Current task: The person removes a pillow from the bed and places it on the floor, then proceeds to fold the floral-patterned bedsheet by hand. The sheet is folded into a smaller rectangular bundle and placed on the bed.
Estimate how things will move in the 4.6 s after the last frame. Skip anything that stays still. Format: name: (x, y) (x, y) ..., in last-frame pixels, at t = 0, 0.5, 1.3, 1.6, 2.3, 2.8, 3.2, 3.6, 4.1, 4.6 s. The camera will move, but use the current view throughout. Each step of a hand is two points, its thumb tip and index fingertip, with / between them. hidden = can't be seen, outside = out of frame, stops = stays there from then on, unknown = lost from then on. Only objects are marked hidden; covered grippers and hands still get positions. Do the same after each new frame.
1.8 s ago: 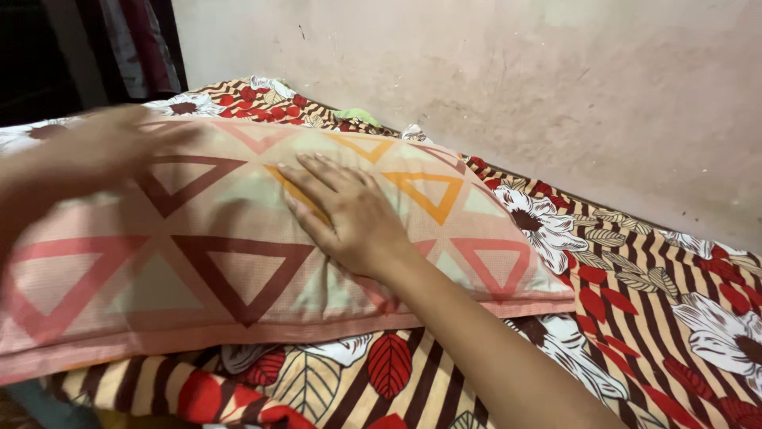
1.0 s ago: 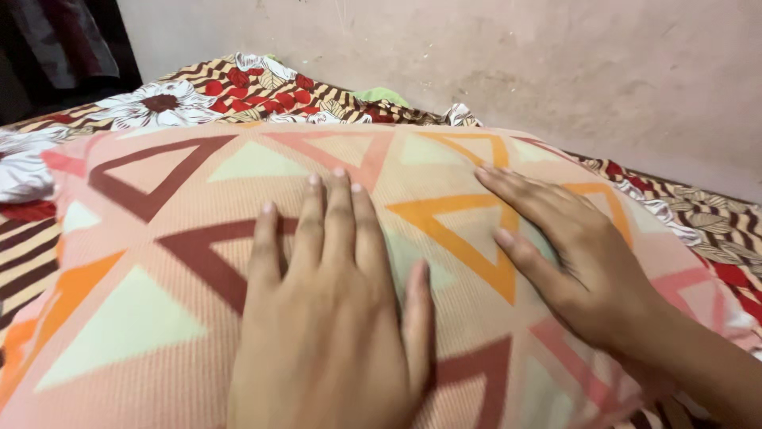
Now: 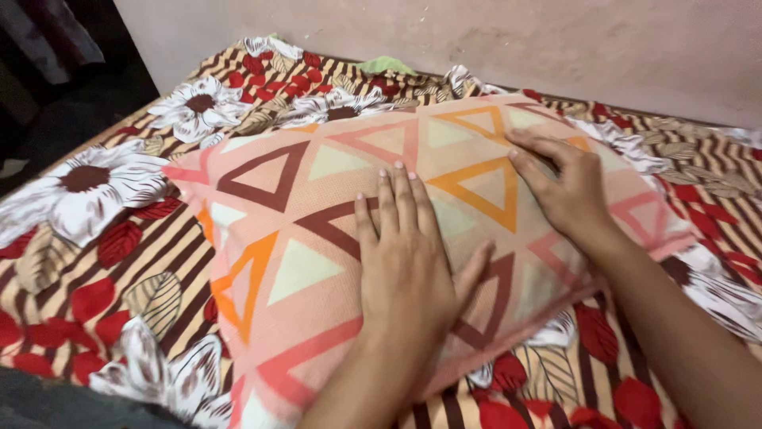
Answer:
pink triangle-patterned pillow: (411, 226) (405, 226) (416, 245) (336, 284) outside outside outside outside outside outside
left hand: (488, 241)/(407, 173) (416, 330)/(337, 216) (297, 258)/(200, 199) (179, 307)/(66, 227) unknown
right hand: (514, 155)/(515, 135) (625, 169)/(635, 197) (608, 164)/(622, 181) (618, 133)/(656, 105) outside outside outside outside outside outside

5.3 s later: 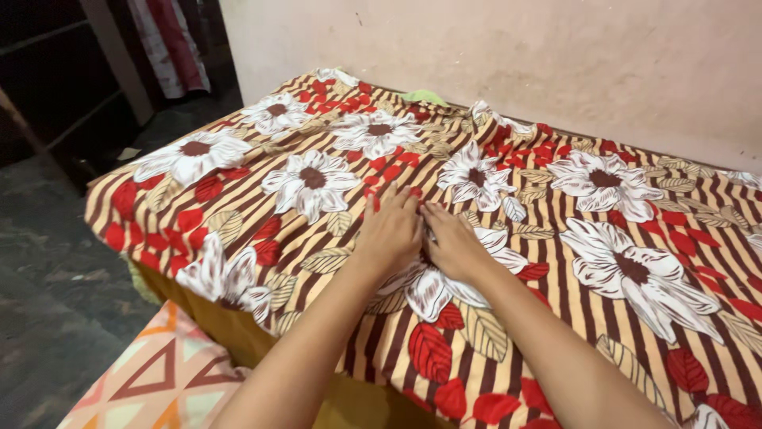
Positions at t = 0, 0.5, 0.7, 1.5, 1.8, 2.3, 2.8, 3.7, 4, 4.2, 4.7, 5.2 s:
floral striped bedsheet: (488, 232) (488, 232) (488, 232) (488, 232) (488, 232) (579, 244) (590, 240) (632, 257) (637, 256) (639, 257) (628, 262) (627, 262)
left hand: (416, 217)/(411, 197) (424, 227)/(416, 208) (424, 230)/(417, 211) (426, 244)/(410, 212) (449, 242)/(432, 223) (692, 334)/(669, 287) (685, 330)/(664, 287) (678, 331)/(663, 284) (675, 334)/(663, 285) (675, 334)/(664, 286) (681, 333)/(665, 286) (682, 334)/(664, 287)
right hand: (422, 233)/(425, 200) (424, 238)/(427, 209) (425, 241)/(428, 212) (561, 250)/(574, 229) (736, 295)/outside outside outside outside outside outside outside outside

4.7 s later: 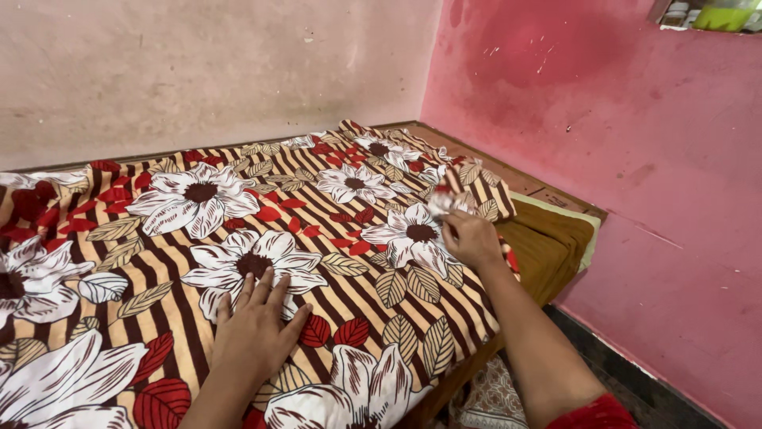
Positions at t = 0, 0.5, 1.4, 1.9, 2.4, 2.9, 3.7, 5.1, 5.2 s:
floral striped bedsheet: (244, 274) (240, 277) (194, 298) (165, 302) (145, 289) (170, 270) (179, 291) (149, 306) (150, 307)
left hand: (305, 309)/(282, 275) (307, 308)/(282, 275) (305, 306)/(278, 281) (307, 306)/(278, 285) (264, 232)/(246, 220) (306, 267)/(310, 241) (230, 220)/(190, 204) (236, 232)/(235, 222) (240, 233)/(238, 224)
right hand: (446, 222)/(443, 210) (453, 221)/(493, 203) (293, 230)/(301, 207) (312, 202)/(337, 178) (274, 195)/(301, 180) (342, 164)/(363, 151) (259, 174)/(263, 174) (193, 223)/(215, 229) (192, 233)/(207, 235)

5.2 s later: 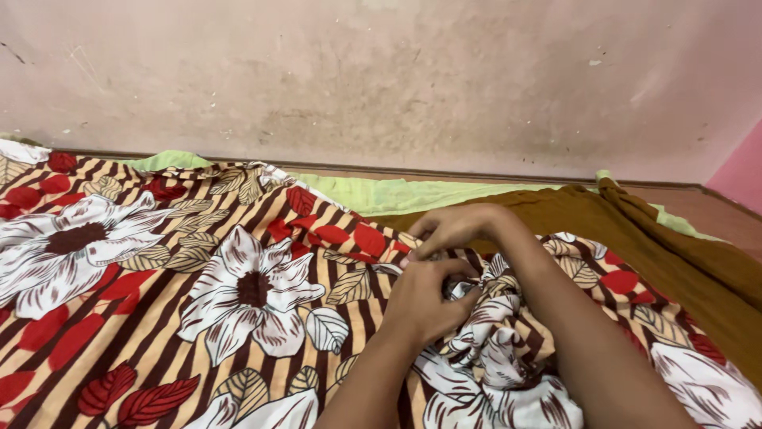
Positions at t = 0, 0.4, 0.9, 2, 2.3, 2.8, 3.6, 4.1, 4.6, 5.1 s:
floral striped bedsheet: (339, 310) (320, 315) (297, 321) outside outside outside outside outside outside outside
left hand: (477, 291)/(473, 274) (457, 296)/(457, 276) (431, 343)/(429, 304) (101, 380)/(118, 364) (121, 381)/(126, 357) outside/(133, 387) outside/(75, 401) (70, 396)/(18, 316) (82, 389)/(100, 365) (96, 411)/(82, 357)
right hand: (410, 260)/(417, 262) (376, 249)/(378, 228) (383, 245)/(381, 228) outside/(169, 426) outside/(162, 414) (209, 401)/(176, 358) outside/(118, 370) (230, 374)/(218, 345) (251, 372)/(260, 295) (239, 393)/(205, 359)

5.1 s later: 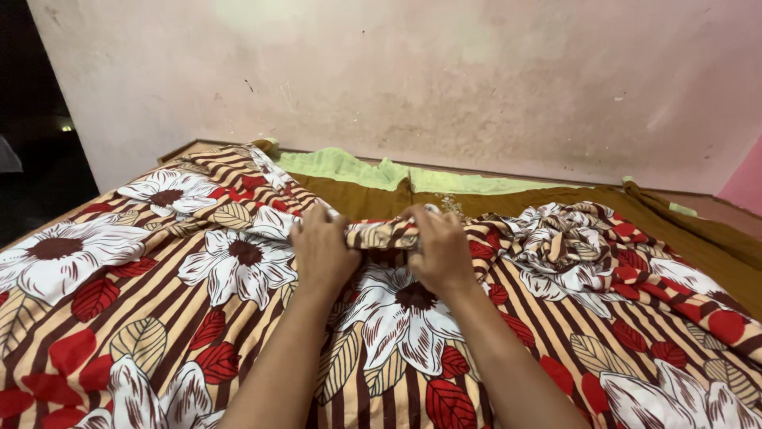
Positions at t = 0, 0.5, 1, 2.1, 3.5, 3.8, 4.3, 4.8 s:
floral striped bedsheet: (387, 304) (377, 304) (306, 286) (259, 272) (250, 277) (248, 277) (248, 278) (254, 279)
left hand: (350, 252)/(343, 227) (344, 248)/(332, 231) (304, 259)/(308, 242) (218, 202)/(193, 186) (199, 206)/(203, 196) (215, 206)/(224, 196) (189, 201)/(165, 166) (193, 223)/(195, 190)
right hand: (423, 244)/(410, 225) (409, 242)/(420, 210) (281, 207)/(294, 191) (241, 237)/(225, 235) (229, 181)/(228, 197) (220, 181)/(229, 207) (203, 196)/(204, 192) (230, 191)/(224, 194)

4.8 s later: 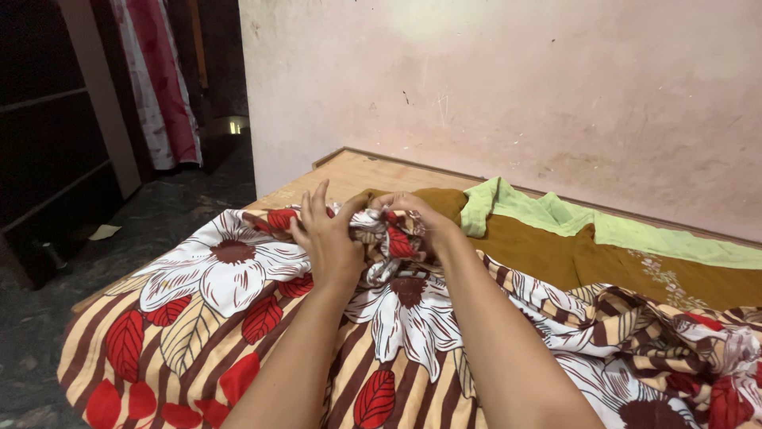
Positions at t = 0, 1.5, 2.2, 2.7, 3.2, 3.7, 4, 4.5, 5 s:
floral striped bedsheet: (405, 322) (400, 333) (440, 363) (479, 381) (486, 405) (483, 413) (479, 418) (479, 398) (519, 420)
brown blanket with green border: (577, 253) (551, 241) (571, 256) stops
left hand: (353, 244)/(362, 205) (410, 298)/(410, 301) (402, 338)/(412, 304) (313, 269)/(319, 253) (284, 301)/(280, 274) (245, 283)/(239, 280) (233, 333)/(240, 297) (184, 241)/(209, 243) (263, 244)/(281, 251)
right hand: (388, 209)/(378, 212) (389, 184)/(385, 191) (334, 280)/(353, 249) (311, 275)/(337, 252) (337, 275)/(326, 255) (315, 282)/(314, 237) (294, 287)/(277, 270) (338, 266)/(330, 235) (324, 260)/(323, 224)

